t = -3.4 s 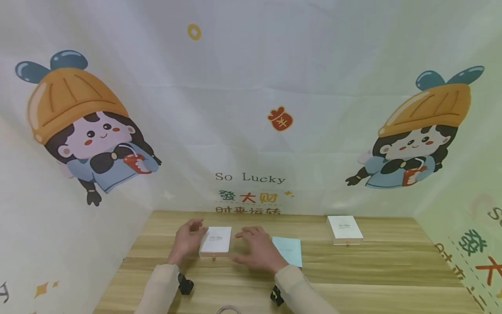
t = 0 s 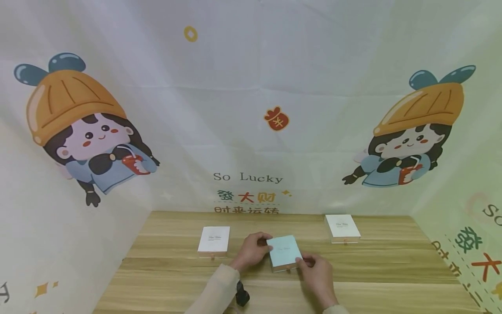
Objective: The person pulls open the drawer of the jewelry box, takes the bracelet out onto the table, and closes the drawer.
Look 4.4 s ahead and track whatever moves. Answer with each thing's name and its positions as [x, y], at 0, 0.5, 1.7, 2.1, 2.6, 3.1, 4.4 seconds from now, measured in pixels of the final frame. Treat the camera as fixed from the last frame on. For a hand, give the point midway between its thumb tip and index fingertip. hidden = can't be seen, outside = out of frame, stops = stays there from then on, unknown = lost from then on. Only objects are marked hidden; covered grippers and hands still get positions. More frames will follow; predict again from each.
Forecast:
left hand: [266, 237] [263, 243] [260, 258] [261, 255] [267, 241] [276, 244] [279, 248]
right hand: [290, 250] [292, 245] [283, 236] [282, 235] [287, 229] [292, 236] [287, 249]

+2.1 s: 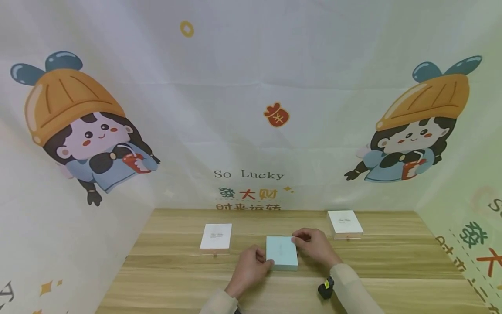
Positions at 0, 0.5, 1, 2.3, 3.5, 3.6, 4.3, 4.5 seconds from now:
left hand: [263, 253] [269, 239] [278, 241] [281, 245] stops
right hand: [284, 232] [289, 226] [294, 233] [289, 246] [297, 247] [298, 247] [305, 248] [306, 248]

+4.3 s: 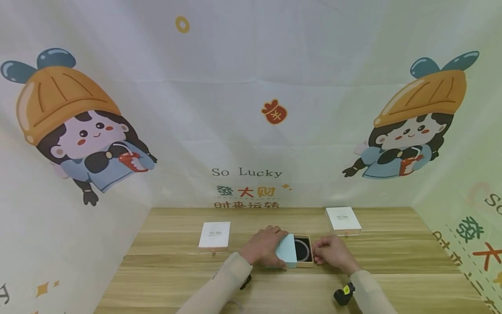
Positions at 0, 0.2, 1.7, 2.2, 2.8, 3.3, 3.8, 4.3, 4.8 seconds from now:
right hand: [303, 245] [305, 245] [313, 244] [313, 240] [303, 235] [291, 240] stops

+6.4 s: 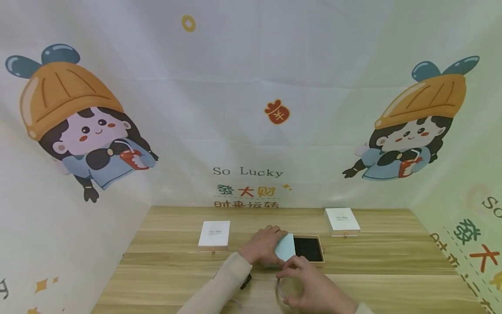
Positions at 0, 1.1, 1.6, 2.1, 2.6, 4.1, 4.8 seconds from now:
translucent bangle bracelet: [289, 290] [281, 307] [281, 306] [285, 307] stops
right hand: [272, 279] [264, 302] [266, 300] [277, 277] [292, 235] [312, 242] [309, 244]

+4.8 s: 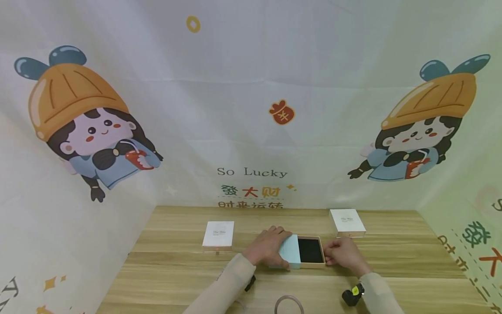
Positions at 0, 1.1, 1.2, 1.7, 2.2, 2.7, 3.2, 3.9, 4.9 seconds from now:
left hand: [282, 243] [282, 243] [283, 243] [283, 243] [282, 243] [284, 243] [280, 237] [263, 242] [265, 248]
right hand: [313, 245] [301, 245] [300, 245] [295, 244] [292, 244] [292, 243] [291, 235] [285, 228] [284, 234]

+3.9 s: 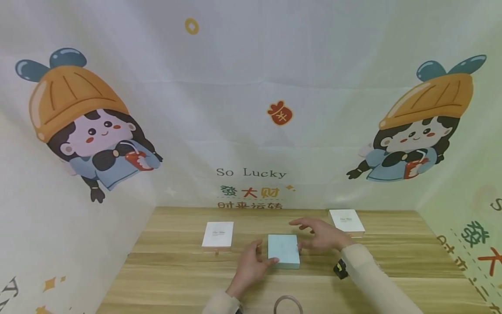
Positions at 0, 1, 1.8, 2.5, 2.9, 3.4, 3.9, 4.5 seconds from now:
left hand: [263, 242] [265, 248] [261, 237] [262, 226] [263, 225] [263, 225] [269, 217] [298, 207]
right hand: [285, 228] [283, 234] [287, 239] [285, 245] [284, 245] [285, 241] [299, 227] [329, 219]

